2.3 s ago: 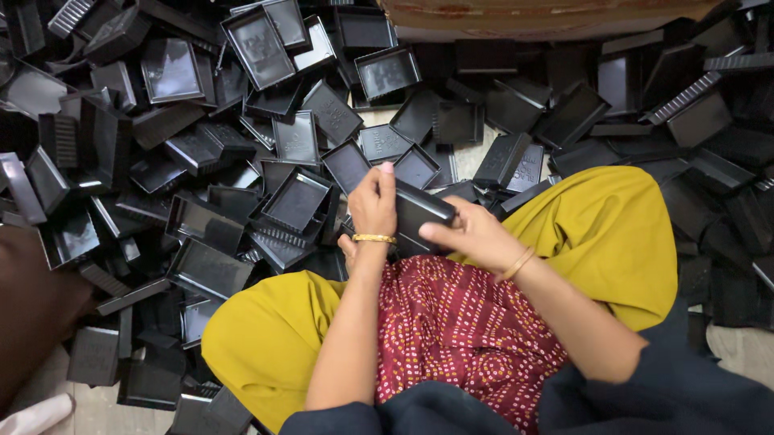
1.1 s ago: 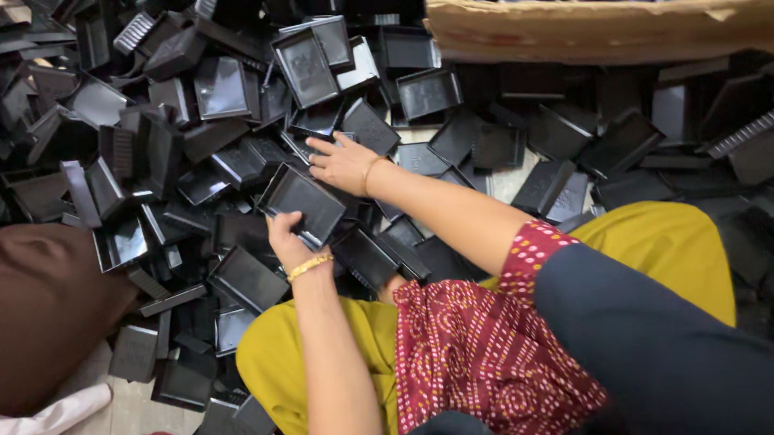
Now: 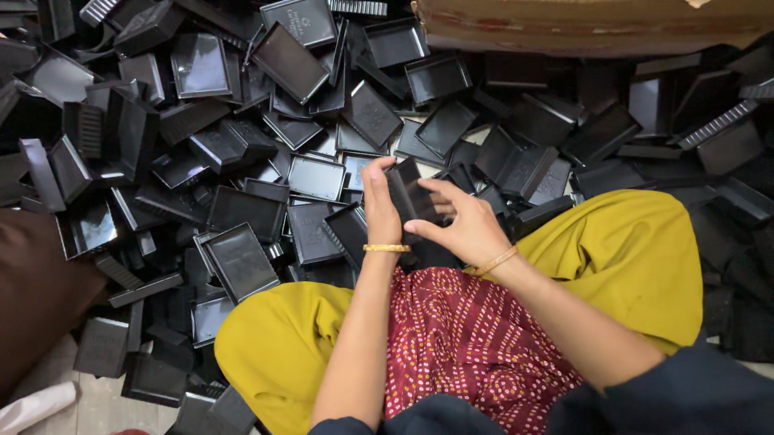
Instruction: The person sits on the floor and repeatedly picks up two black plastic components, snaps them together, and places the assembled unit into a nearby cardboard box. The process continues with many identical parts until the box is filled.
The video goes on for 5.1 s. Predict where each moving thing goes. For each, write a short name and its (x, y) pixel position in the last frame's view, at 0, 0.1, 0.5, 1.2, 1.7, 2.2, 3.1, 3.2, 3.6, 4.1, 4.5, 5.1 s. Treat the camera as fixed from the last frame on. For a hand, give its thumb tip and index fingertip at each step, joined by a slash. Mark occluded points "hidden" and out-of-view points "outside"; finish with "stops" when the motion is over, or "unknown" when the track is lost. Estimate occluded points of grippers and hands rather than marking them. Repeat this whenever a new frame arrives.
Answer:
black plastic tray: (402, 201) (400, 206) (407, 219) hidden hidden hidden hidden hidden hidden hidden hidden hidden
black plastic lid: (415, 193) (411, 202) (412, 211) hidden hidden hidden hidden hidden hidden hidden hidden hidden
black plastic tray: hidden hidden hidden hidden (390, 209) (392, 207) (403, 158) (490, 32) hidden hidden hidden hidden
ribbed black plastic lid: hidden hidden hidden hidden (407, 198) (406, 202) (406, 153) (494, 27) hidden hidden hidden hidden
black plastic tray: hidden hidden hidden hidden hidden hidden hidden hidden hidden (388, 166) (416, 214) (413, 213)
ribbed black plastic lid: hidden hidden hidden hidden hidden hidden hidden hidden hidden (480, 189) (437, 191) (425, 207)
left hand: (374, 173)/(392, 164) (369, 176)/(395, 166) (390, 168)/(372, 193) (341, 151)/(340, 147) (390, 192)/(387, 164) (352, 173)/(383, 161) (345, 162)/(350, 170) (328, 166)/(324, 158) (331, 189)/(296, 149) (379, 181)/(368, 153) (407, 187)/(415, 168) (380, 178)/(401, 161)
right hand: (412, 230)/(421, 186) (413, 231)/(417, 191) (417, 235)/(420, 211) (421, 192)/(408, 174) (412, 224)/(422, 197) (405, 238)/(417, 194) (433, 165)/(455, 165) (532, 72)/(525, 78) (442, 179)/(430, 155) (493, 176)/(493, 164) (441, 223)/(450, 189) (424, 242)/(436, 194)

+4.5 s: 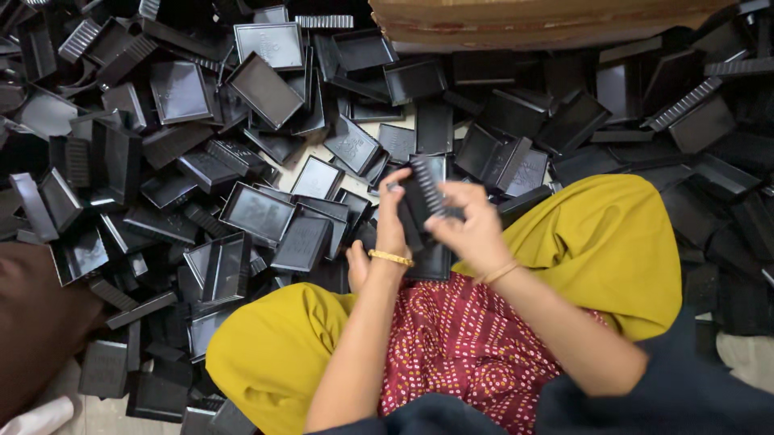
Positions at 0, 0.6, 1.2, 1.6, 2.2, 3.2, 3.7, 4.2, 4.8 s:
black plastic tray: (410, 215) (406, 215) (406, 227) (496, 30) hidden hidden hidden hidden hidden
ribbed black plastic lid: (428, 191) (417, 207) (410, 218) (499, 27) hidden hidden hidden hidden hidden
black plastic tray: hidden (420, 261) (420, 261) (420, 261) (395, 207) (396, 218) (401, 222) (403, 231) hidden
ribbed black plastic lid: hidden hidden hidden hidden (418, 159) (413, 207) (410, 218) (408, 222) hidden
left hand: (398, 189)/(405, 170) (371, 183)/(391, 164) (366, 178)/(371, 197) (414, 209)/(412, 200) (387, 203)/(376, 188) (367, 178)/(401, 166) (379, 179)/(411, 175) (363, 176)/(375, 189) (369, 179)/(357, 145)
right hand: (435, 222)/(441, 188) (418, 242)/(427, 194) (420, 243)/(421, 221) (512, 89)/(508, 86) (428, 171)/(447, 151) (417, 228)/(427, 181) (419, 235)/(420, 202) (416, 239)/(423, 216) (461, 225)/(436, 198)

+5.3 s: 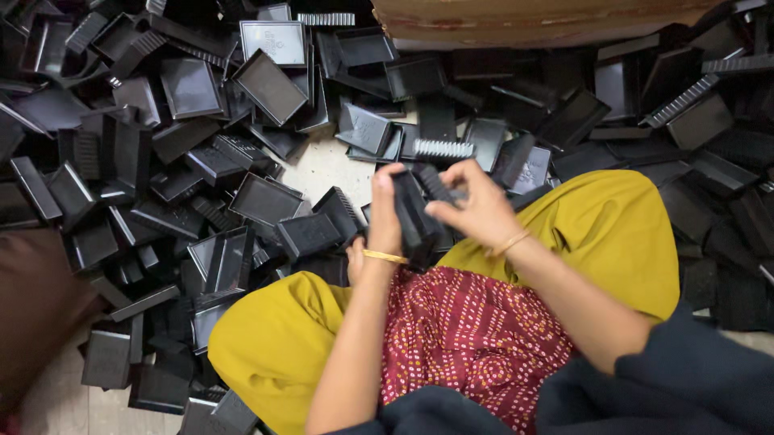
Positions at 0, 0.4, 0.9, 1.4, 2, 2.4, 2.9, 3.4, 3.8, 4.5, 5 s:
black plastic tray: (409, 215) (411, 220) (414, 228) (404, 243) (380, 223) (482, 30) hidden hidden hidden hidden hidden
ribbed black plastic lid: (435, 188) (420, 215) (421, 225) (410, 241) (385, 217) (486, 26) hidden hidden hidden hidden hidden
black plastic tray: hidden hidden hidden hidden hidden (405, 231) (386, 215) (352, 196) (354, 194) (405, 208) (397, 217)
ribbed black plastic lid: hidden hidden hidden hidden hidden hidden hidden hidden (454, 138) (418, 193) (395, 211)
left hand: (382, 177)/(399, 165) (385, 183)/(400, 162) (389, 202)/(406, 190) (360, 192)/(403, 207) (338, 195)/(365, 205) (349, 184)/(358, 180) (369, 202)/(360, 199) (351, 197)/(335, 161) (341, 184)/(331, 156) (372, 181)/(390, 168) (359, 183)/(386, 175)
right hand: (435, 210)/(448, 182) (420, 224)/(430, 181) (425, 223)/(417, 203) (421, 236)/(405, 219) (405, 254)/(406, 226) (479, 83)/(468, 61) (424, 192)/(432, 169) (460, 87)/(450, 77) (460, 149)/(461, 139) (416, 224)/(434, 168) (409, 233)/(412, 208)

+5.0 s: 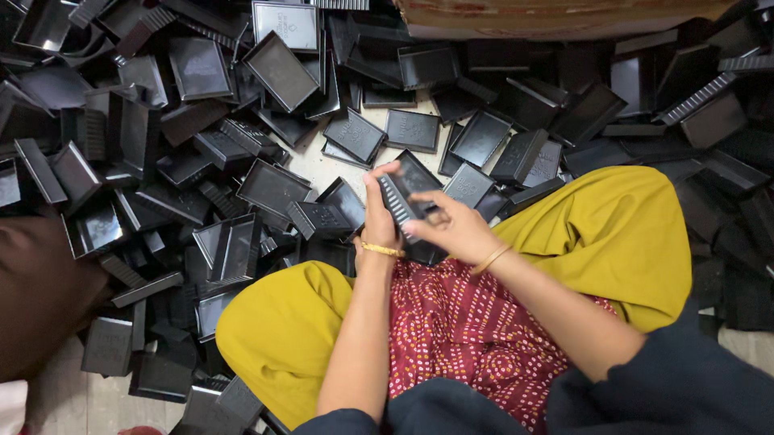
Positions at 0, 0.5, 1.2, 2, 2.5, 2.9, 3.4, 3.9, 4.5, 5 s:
black plastic tray: (400, 210) (400, 172) hidden hidden hidden hidden hidden hidden hidden hidden
ribbed black plastic lid: (398, 204) (403, 167) hidden hidden hidden hidden hidden hidden hidden hidden
black plastic tray: (411, 239) (411, 239) (378, 180) (402, 209) (406, 207) (407, 220) outside hidden hidden hidden
black plastic lid: hidden hidden (478, 156) (417, 198) (415, 197) (410, 212) outside hidden hidden hidden
glossy black plastic tray: (281, 71) (281, 71) (281, 71) (281, 71) (281, 71) (281, 71) (281, 71) (278, 95) hidden hidden
left hand: (362, 176)/(390, 168) (354, 176)/(372, 177) (367, 178)/(355, 162) (371, 175)/(399, 161) (373, 181)/(397, 166) (361, 177)/(379, 189) (329, 160)/(324, 153) (286, 107)/(257, 113) (390, 179)/(381, 130) outside
right hand: (412, 227)/(415, 203) (432, 169)/(454, 157) (482, 152)/(476, 137) (419, 208)/(428, 167) (408, 216)/(420, 179) (416, 227)/(416, 219) (530, 20)/(513, 28) (523, 175)/(511, 168) (724, 136)/(763, 139) (519, 138)/(569, 97)

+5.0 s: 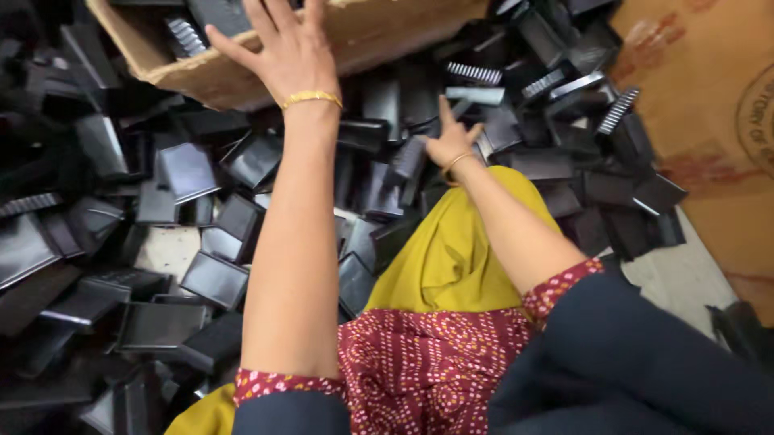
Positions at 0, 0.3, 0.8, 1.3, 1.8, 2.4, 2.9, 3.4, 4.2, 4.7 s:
left hand: (304, 29)/outside (282, 32)/(278, 0) (571, 217)/(604, 179) (449, 186)/(480, 175) (270, 192)/(304, 171) (281, 272)/(260, 249) (225, 280)/(199, 268) outside (270, 235)/(230, 192) (257, 265)/(230, 249)
right hand: (418, 137)/(444, 85) (444, 190)/(439, 151) (681, 222)/(682, 209) (463, 180)/(471, 165) (501, 152)/(474, 117) (507, 158)/(526, 132) (372, 139)/(354, 104) (408, 134)/(403, 114) (402, 143)/(396, 116) (348, 226)/(343, 188)

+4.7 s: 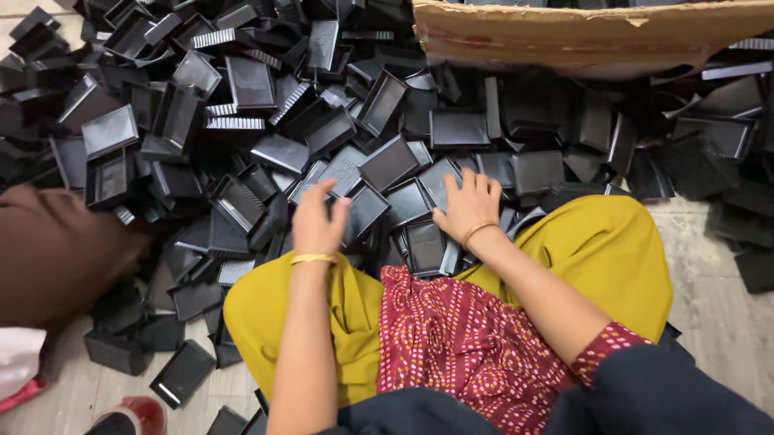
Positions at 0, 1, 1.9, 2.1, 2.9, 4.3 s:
black plastic tray: (360, 211) (413, 242) (425, 238) hidden hidden hidden
black plastic tray: hidden hidden (406, 205) (406, 205) (411, 248) hidden
black plastic lid: hidden (447, 195) (447, 195) (447, 195) (425, 243) hidden
left hand: (348, 203)/(335, 178) (375, 205)/(403, 193) (378, 215)/(400, 224) (433, 221)/(426, 226) (393, 211)/(419, 204) (453, 236)/(447, 241)
right hand: (433, 215)/(447, 180) (439, 267)/(451, 220) (456, 230)/(478, 217) (518, 105)/(514, 93) (427, 268)/(437, 233) (509, 165)/(479, 135)

